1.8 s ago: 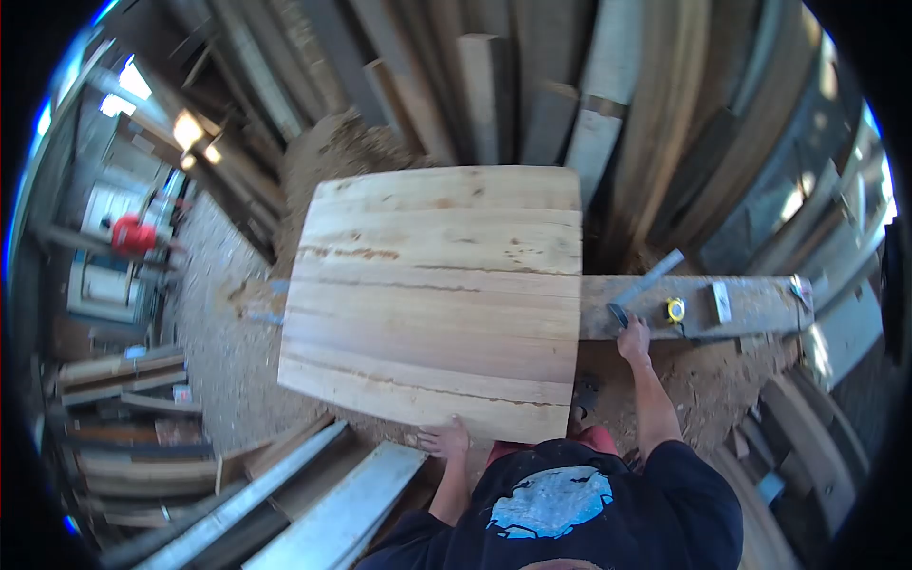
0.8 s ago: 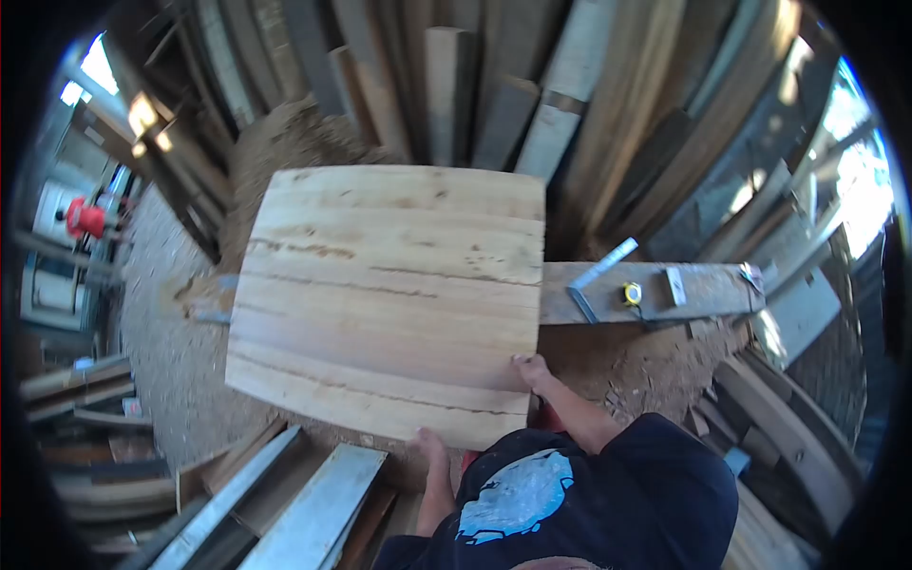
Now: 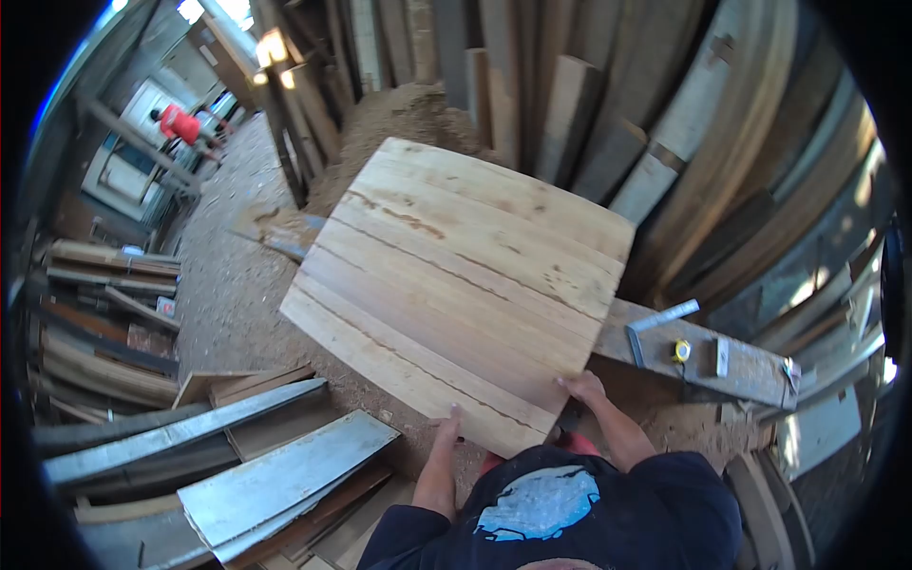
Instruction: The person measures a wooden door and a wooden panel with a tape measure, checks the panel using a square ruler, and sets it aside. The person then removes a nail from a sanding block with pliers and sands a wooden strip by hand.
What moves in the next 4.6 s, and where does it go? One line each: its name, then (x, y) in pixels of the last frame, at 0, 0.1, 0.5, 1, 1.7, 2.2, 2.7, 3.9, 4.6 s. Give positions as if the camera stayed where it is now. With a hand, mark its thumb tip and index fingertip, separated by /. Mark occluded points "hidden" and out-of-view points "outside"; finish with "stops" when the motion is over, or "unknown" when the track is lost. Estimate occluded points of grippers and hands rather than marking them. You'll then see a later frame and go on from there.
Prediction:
large light wooden panel: (459, 285) (458, 281) (452, 279) (457, 271) (472, 264) (464, 270) (462, 262) (464, 250) (429, 271)
left hand: (455, 406)/(434, 422) (455, 403)/(437, 419) (460, 403)/(456, 419) (461, 404)/(435, 424) (460, 403)/(454, 423) (459, 403)/(461, 418) (466, 406)/(471, 412) (492, 368)/(509, 370) (499, 368)/(520, 365)
right hand: (559, 380)/(573, 385) (560, 381)/(577, 385) (560, 380)/(577, 389) (586, 242)/(591, 230) (614, 196)/(630, 178) (592, 197)/(602, 192) (595, 189)/(601, 191) (545, 176)/(564, 154) (373, 219)/(370, 198)

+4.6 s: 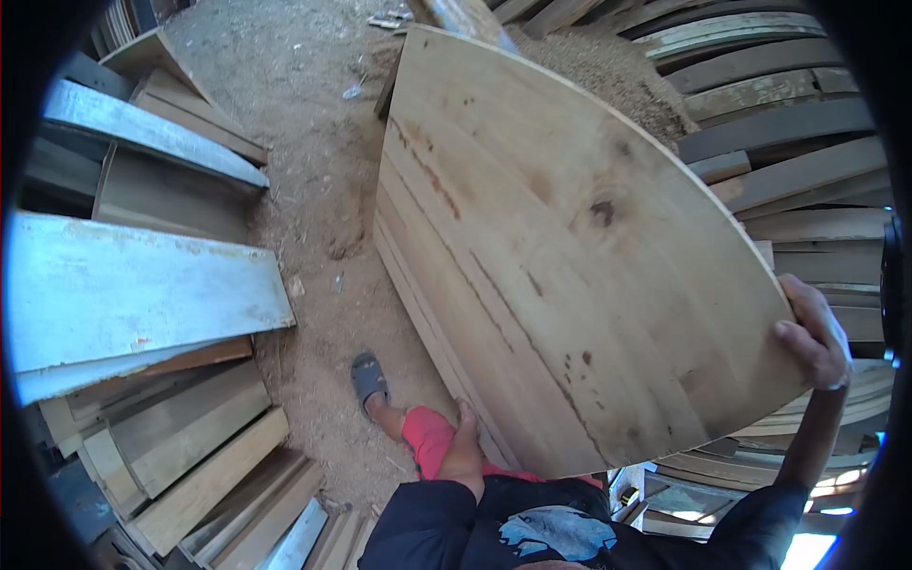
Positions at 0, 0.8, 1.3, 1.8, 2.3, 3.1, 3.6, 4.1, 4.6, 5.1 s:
large light wooden panel: (549, 271) (555, 361) (540, 388) (534, 429) (525, 471) (527, 472) (511, 462) (555, 495) (565, 483) (525, 469)
left hand: (462, 388)/(471, 394) (619, 310)/(530, 260) (569, 354)/(503, 303) (539, 436)/(508, 403) (551, 490)/(520, 462) (545, 524)/(520, 506) (529, 531)/(512, 519) (569, 543)/(543, 524) (589, 480)/(546, 456) (546, 457)/(495, 437)
right hand: (782, 339)/(775, 288) (653, 488)/(659, 455) (604, 532)/(617, 506) (564, 532)/(575, 514) (556, 536)/(551, 521) (540, 565)/(541, 533) (541, 563)/(545, 533) (542, 556)/(558, 530) (662, 458)/(690, 380) (611, 495)/(652, 395)

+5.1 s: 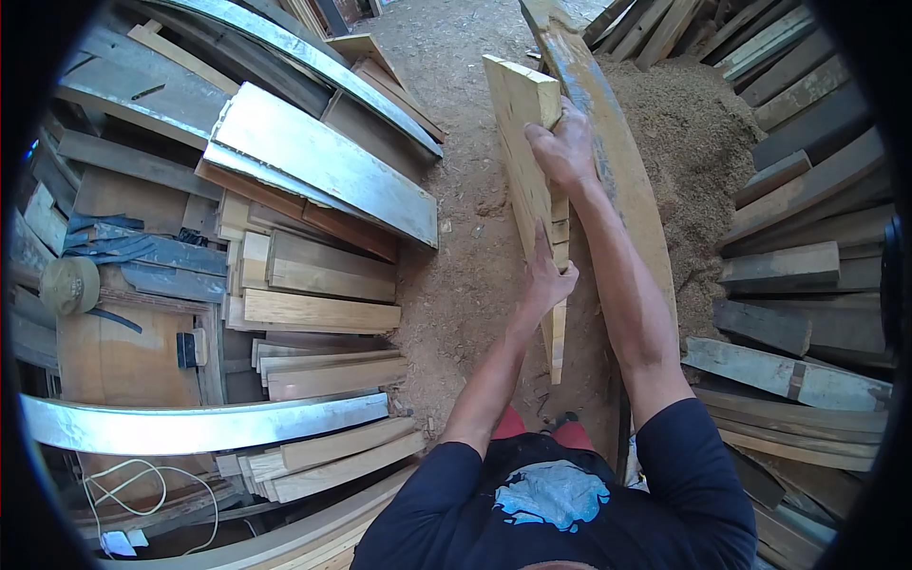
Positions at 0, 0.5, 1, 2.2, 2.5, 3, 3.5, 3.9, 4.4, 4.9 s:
large light wooden panel: (532, 192) (531, 234) (535, 247) (523, 296) (530, 300) (532, 296) (536, 291) (537, 289) (538, 288) (544, 294)
wooden sanding block: (649, 513) (649, 513) (649, 513) (649, 513) (649, 513) (648, 514) (680, 481) (655, 410) (591, 376) (575, 352)
left hand: (569, 264)/(533, 218) (578, 280)/(551, 236) (578, 299)/(560, 261) (554, 405)/(541, 367) (558, 404)/(544, 369) (570, 404)/(559, 362) (578, 405)/(559, 369) (566, 416)/(552, 388) (566, 421)/(555, 390) (572, 424)/(558, 388)
right hand: (529, 125)/(539, 97) (545, 149)/(560, 117) (567, 183)/(583, 147) (531, 451)/(555, 419) (562, 460)/(567, 428) (657, 504)/(669, 510) (672, 485)/(675, 479) (684, 422)/(653, 405) (591, 387)/(594, 354) (570, 364)/(580, 334)

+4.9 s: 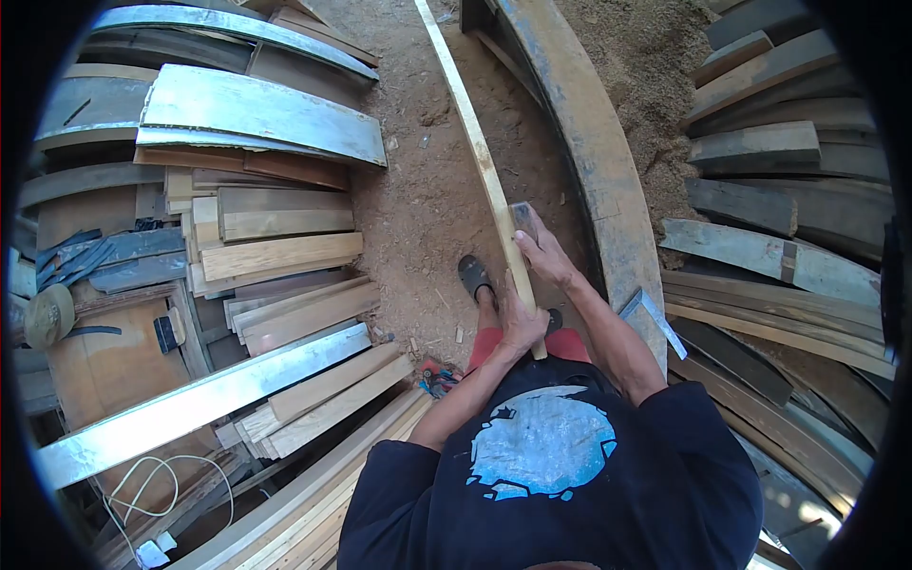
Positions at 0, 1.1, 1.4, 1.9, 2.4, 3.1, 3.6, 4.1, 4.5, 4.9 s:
large light wooden panel: (489, 178) (474, 175) (480, 170) (527, 165) (543, 166) (533, 148) stops
wooden sanding block: (524, 225) (586, 277) (607, 300) (656, 368) (655, 403) (630, 388) (652, 435) (659, 440) (685, 446) (685, 409)
red-handled pliers: (646, 501) (646, 501) (646, 501) (646, 501) (646, 501) (646, 501) (646, 501) (644, 499) (639, 460) (629, 419)
left hand: (538, 307)/(513, 267) (530, 308)/(505, 270) (542, 305)/(519, 267) (611, 280)/(576, 252) (637, 277)/(586, 242) (609, 367)/(610, 362) (627, 410)/(627, 401) (635, 425)/(634, 411) (663, 432)/(663, 417) (659, 372)/(662, 353)
right hand: (517, 235)/(526, 204) (588, 263)/(574, 256) (610, 287)/(593, 285) (641, 357)/(637, 344) (647, 392)/(636, 383) (628, 394)/(617, 387) (642, 490)/(643, 495) (643, 491)/(649, 492) (654, 452)/(646, 455) (627, 421)/(617, 421)

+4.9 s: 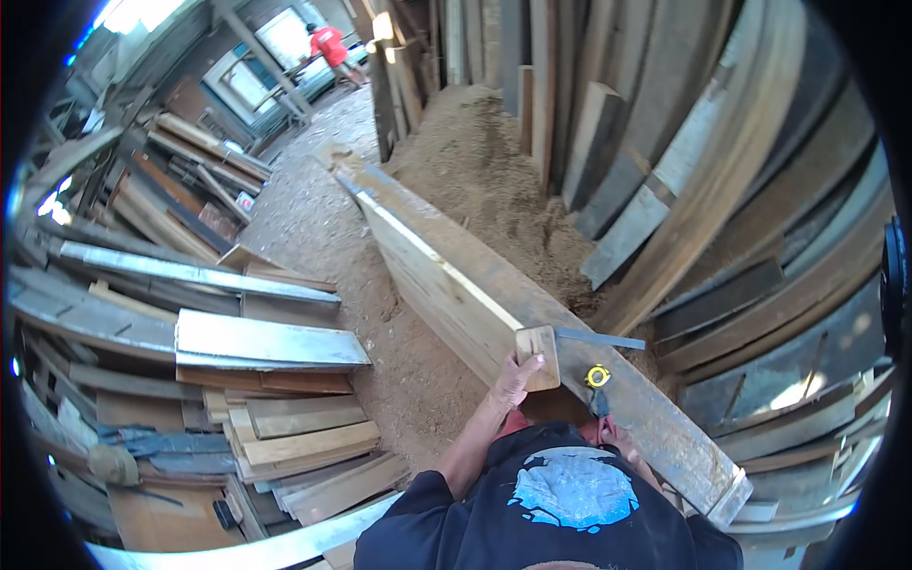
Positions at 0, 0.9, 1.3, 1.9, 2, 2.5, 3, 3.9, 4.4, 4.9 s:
wooden sanding block: (537, 358) (421, 321) (441, 317) (466, 330) (465, 328) (456, 310) (481, 314) (516, 359) (532, 388) (561, 325)
red-handled pliers: (604, 425) (448, 399) (470, 391) (504, 393) (502, 395) (491, 382) (517, 380) (650, 408) (645, 402) (645, 402)
left hand: (542, 359)/(543, 347) (434, 336)/(422, 318) (454, 333)/(442, 313) (471, 346)/(465, 322) (472, 345)/(465, 321) (474, 327)/(463, 304) (488, 332)/(482, 307) (507, 346)/(520, 340) (519, 372)/(533, 372) (533, 329)/(499, 331)
right hand: (603, 426)/(596, 433) (489, 447)/(469, 420) (503, 444)/(490, 423) (532, 440)/(518, 428) (530, 443)/(512, 423) (525, 434)/(507, 413) (543, 428)/(533, 416) (635, 438)/(648, 420) (540, 380)/(530, 371) (563, 315)/(562, 307)

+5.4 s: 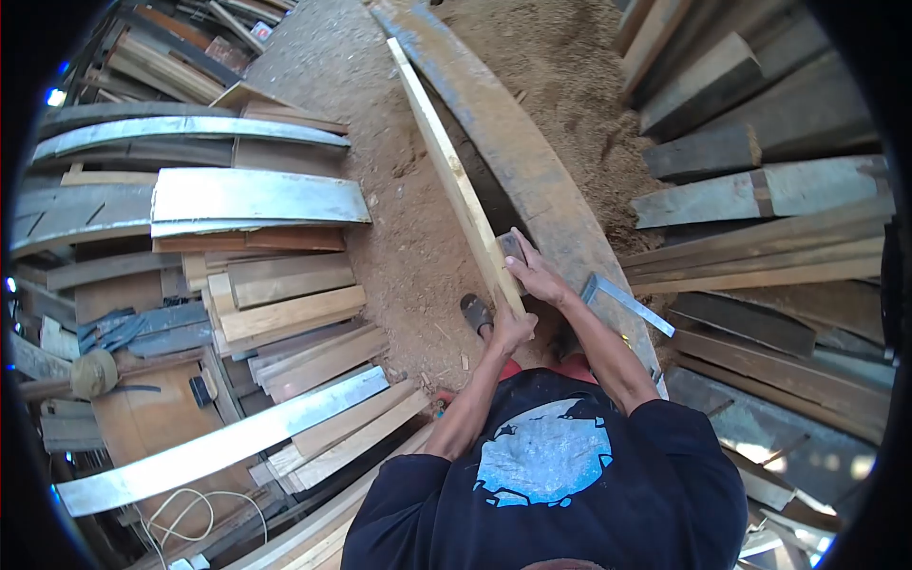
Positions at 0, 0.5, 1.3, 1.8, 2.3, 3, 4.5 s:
large light wooden panel: (463, 192) (428, 196) (404, 185) (401, 181) (384, 172) (378, 173) (427, 234)
wooden sanding block: (512, 254) (458, 214) (421, 183) (428, 193) (395, 148) (400, 163) (468, 302)
left hand: (532, 317)/(493, 286) (496, 307)/(463, 276) (465, 283)/(429, 251) (465, 281)/(432, 252) (456, 285)/(424, 255) (455, 284)/(421, 255) (460, 319)/(474, 318)
right hand: (510, 260)/(519, 228) (452, 226)/(465, 198) (411, 190)/(427, 164) (419, 196)/(432, 173) (386, 153)/(398, 136) (392, 170)/(404, 149) (464, 315)/(473, 278)

